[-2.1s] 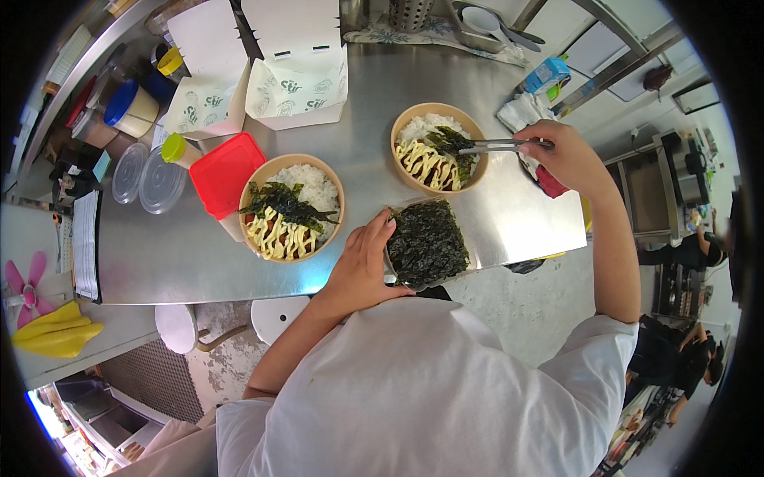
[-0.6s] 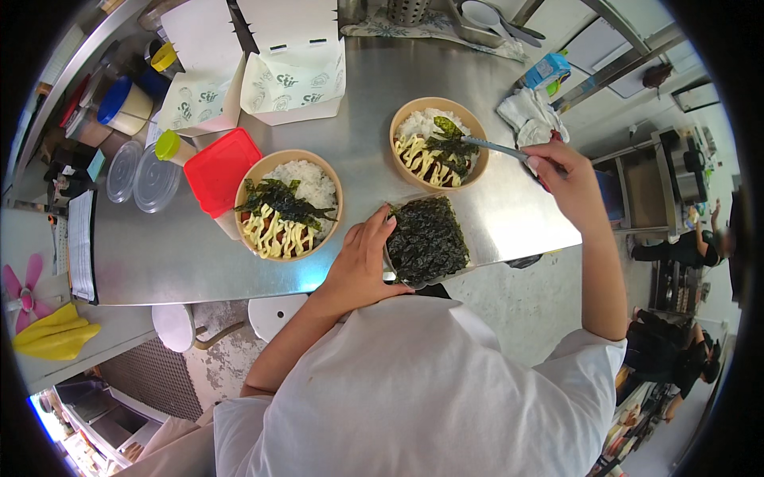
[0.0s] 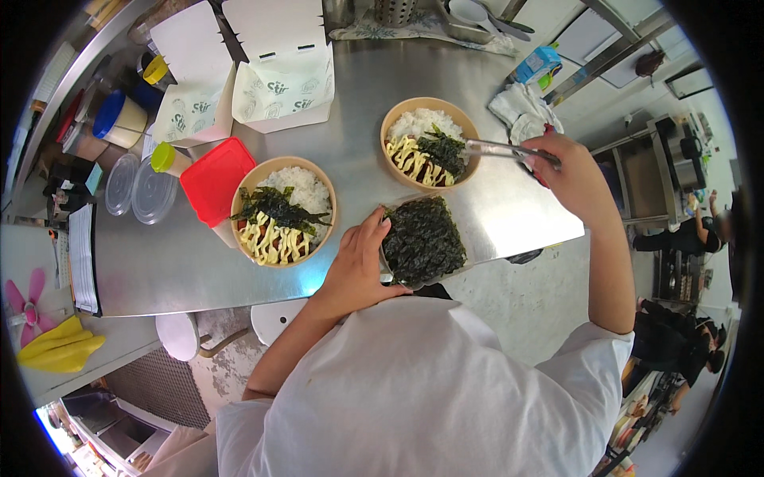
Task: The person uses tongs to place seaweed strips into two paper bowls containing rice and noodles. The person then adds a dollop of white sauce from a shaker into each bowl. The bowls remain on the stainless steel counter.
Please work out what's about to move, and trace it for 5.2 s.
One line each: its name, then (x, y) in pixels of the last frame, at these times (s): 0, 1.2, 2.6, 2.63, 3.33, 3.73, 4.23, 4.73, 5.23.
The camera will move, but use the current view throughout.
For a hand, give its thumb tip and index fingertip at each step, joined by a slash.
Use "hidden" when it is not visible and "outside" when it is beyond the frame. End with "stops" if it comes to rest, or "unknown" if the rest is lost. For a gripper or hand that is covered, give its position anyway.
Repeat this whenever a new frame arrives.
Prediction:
metal tongs: (509, 150) (487, 142) (444, 115) (443, 115) (478, 104) (484, 237) (474, 232) (502, 165) (438, 131)
bunch of seaweed strips: (443, 150) (443, 151) (428, 147) stops
right hand: (530, 160)/(527, 149) (504, 141)/(504, 141) (461, 108)/(463, 107) (460, 108)/(462, 108) (499, 112)/(495, 101) (504, 248)/(505, 229) (492, 243)/(492, 233) (528, 179)/(529, 172) (468, 156)/(462, 144)

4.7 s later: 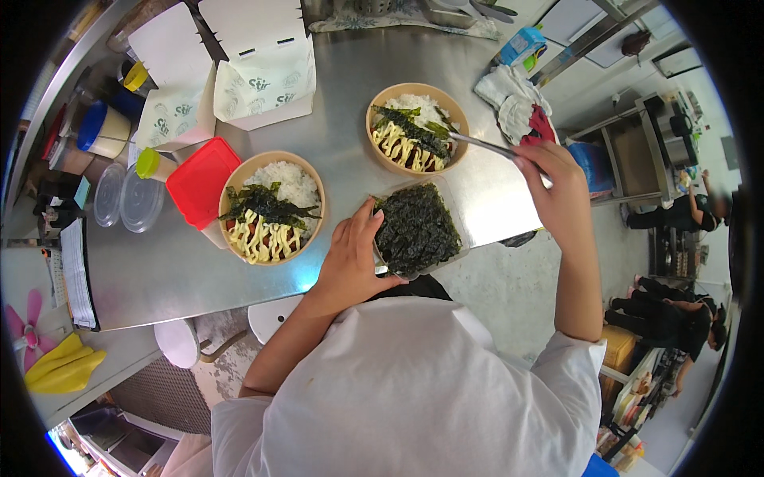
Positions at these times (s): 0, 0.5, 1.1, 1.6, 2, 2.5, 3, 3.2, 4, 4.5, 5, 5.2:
metal tongs: (492, 147) (424, 116) (432, 110) (482, 153) (461, 203) (468, 200) (438, 194) (348, 212) (324, 218) (469, 230) (434, 251) (459, 235)
clear tub of seaweed: (417, 228) (418, 228) (419, 228) (418, 227) (418, 228) (418, 229) (418, 229) (407, 246) (431, 191) (417, 226) stops
right hand: (519, 160)/(520, 153) (456, 139)/(450, 128) (463, 123)/(458, 115) (492, 167)/(489, 144) (474, 217)/(471, 200) (500, 214)/(498, 197) (475, 203)/(470, 186) (387, 215)/(385, 204) (357, 238)/(350, 217) (493, 239)/(489, 218) (464, 258)/(456, 244) (486, 245)/(483, 232)

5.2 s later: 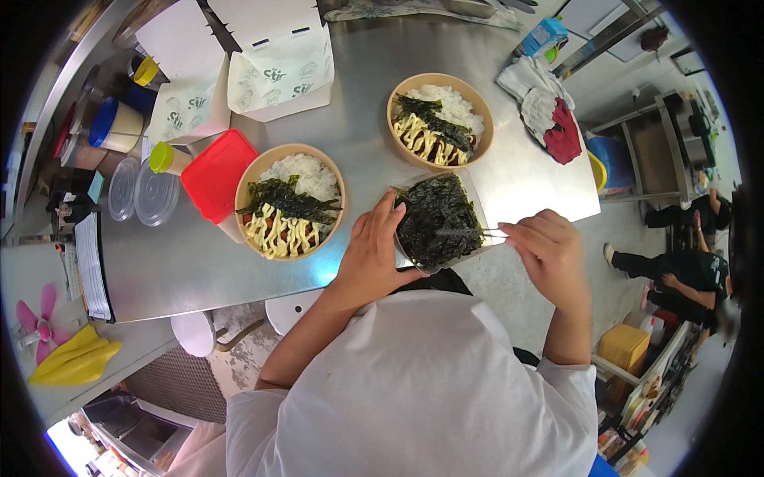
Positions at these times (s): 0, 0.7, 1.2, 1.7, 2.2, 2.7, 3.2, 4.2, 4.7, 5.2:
metal tongs: (482, 233) (464, 212) (484, 197) (502, 194) (470, 197) (509, 147) (500, 140) (504, 186) (480, 190) (480, 187)
clear tub of seaweed: (437, 221) (439, 219) (439, 218) (439, 219) (439, 219) (438, 218) (439, 217) (440, 215) (416, 225) (414, 222)
paper bowl of rice: (290, 202) (290, 202) (290, 202) (290, 202) (290, 202) (290, 202) (290, 202) (290, 202) (290, 202) (298, 166)
left hand: (423, 274)/(400, 203) (420, 272)/(394, 198) (422, 270)/(394, 198) (420, 271)/(394, 198) (420, 271)/(392, 197) (418, 270)/(393, 194) (418, 267)/(392, 196) (416, 266)/(397, 204) (335, 282)/(315, 241) (311, 233)/(283, 204)
right hand: (509, 243)/(507, 229) (491, 223)/(489, 206) (505, 208)/(503, 192) (526, 209)/(524, 192) (492, 208)/(493, 199) (525, 159)/(527, 152) (520, 155)/(526, 149) (491, 214)/(499, 218) (460, 230)/(472, 225) (459, 230)/(467, 219)

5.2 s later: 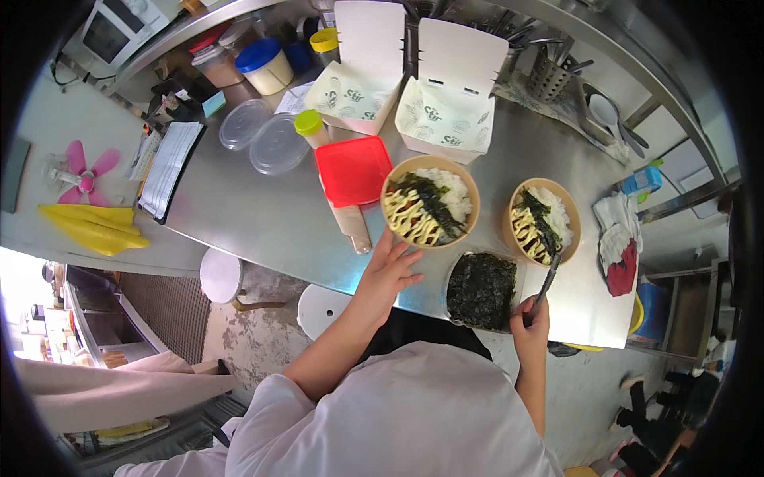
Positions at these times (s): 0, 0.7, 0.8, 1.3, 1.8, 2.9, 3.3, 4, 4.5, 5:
metal tongs: (546, 286) (502, 276) (502, 277) (498, 275) (490, 271) (493, 261) (487, 257) (475, 268) (406, 234) (387, 204)
clear tub of seaweed: (483, 291) (444, 278) (443, 277) (441, 279) (460, 283) (434, 290) (433, 288) (406, 287) (379, 313) (370, 312)
red plastic lid: (353, 171) (353, 171) (361, 167) (309, 178) (409, 283) (434, 284) (432, 282) (397, 293) (359, 330) (351, 323)
left hand: (410, 259)/(392, 223) (324, 159)/(318, 164) (329, 164)/(321, 169) (297, 188)/(285, 187) (393, 323)/(402, 316) (437, 333)/(456, 319) (439, 331)/(453, 320) (372, 290)/(354, 268) (333, 305)/(333, 282) (330, 289)/(333, 276)
right hand: (513, 314)/(525, 308) (479, 293)/(489, 294) (479, 293)/(490, 295) (477, 295)/(487, 294) (474, 298)/(484, 294) (468, 295)/(477, 290) (466, 293)/(475, 283) (446, 279)/(456, 274) (386, 274)/(385, 251) (378, 244)/(387, 240)

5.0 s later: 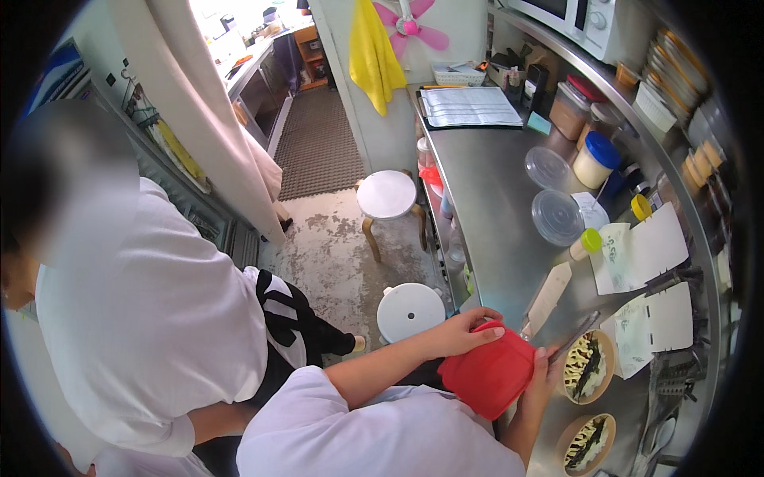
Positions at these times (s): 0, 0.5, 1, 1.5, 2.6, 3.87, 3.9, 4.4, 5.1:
metal tongs: (573, 339) (562, 357) (541, 345) (539, 356) (529, 329) (516, 194) (515, 194) (521, 200) hidden
clear tub of seaweed: (487, 371) (509, 332) (481, 188) (503, 153) hidden hidden hidden hidden hidden
red plastic lid: (488, 367) (512, 328) (486, 176) (506, 143) hidden hidden hidden hidden hidden
shaker with green flip cap: (586, 244) (586, 244) (586, 244) (586, 244) (586, 244) (582, 242) (582, 243) (578, 264) (560, 380)
left hand: (502, 335)/(497, 326) (500, 310)/(492, 302) (473, 170)/(465, 173) (492, 139)/(490, 144) (560, 73)/(559, 78) (509, 203)/(511, 216) (509, 202)/(511, 215) (520, 201)/(521, 214) (538, 341)/(542, 356)
right hand: (544, 349)/(544, 352) (516, 353)/(537, 353) (517, 361)/(523, 363) (507, 371)/(527, 364) (505, 348)/(535, 335) (566, 245)/(585, 239) (565, 243)/(584, 239) (557, 256)/(575, 251) (540, 364)/(562, 363)

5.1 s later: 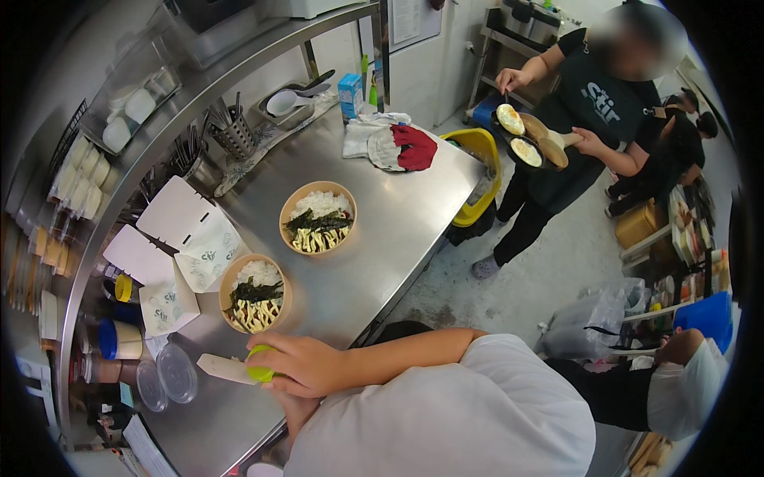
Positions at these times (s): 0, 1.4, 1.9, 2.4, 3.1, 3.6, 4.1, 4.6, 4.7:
shaker with green flip cap: (264, 364) (279, 403) (312, 332) (266, 262) (247, 283) (246, 293) (241, 291) (237, 297) (228, 298)
left hand: (265, 366)/(275, 347) (232, 401)/(244, 391) (238, 398)/(248, 388) (235, 400)/(245, 388) stops
right hand: (268, 385)/(253, 366) (293, 418)/(270, 386) (313, 354)/(318, 312) (287, 274)/(260, 259) (268, 274)/(243, 282) (270, 282)/(244, 294) (261, 281)/(237, 291) (262, 285)/(240, 296) (254, 286)/(231, 298)

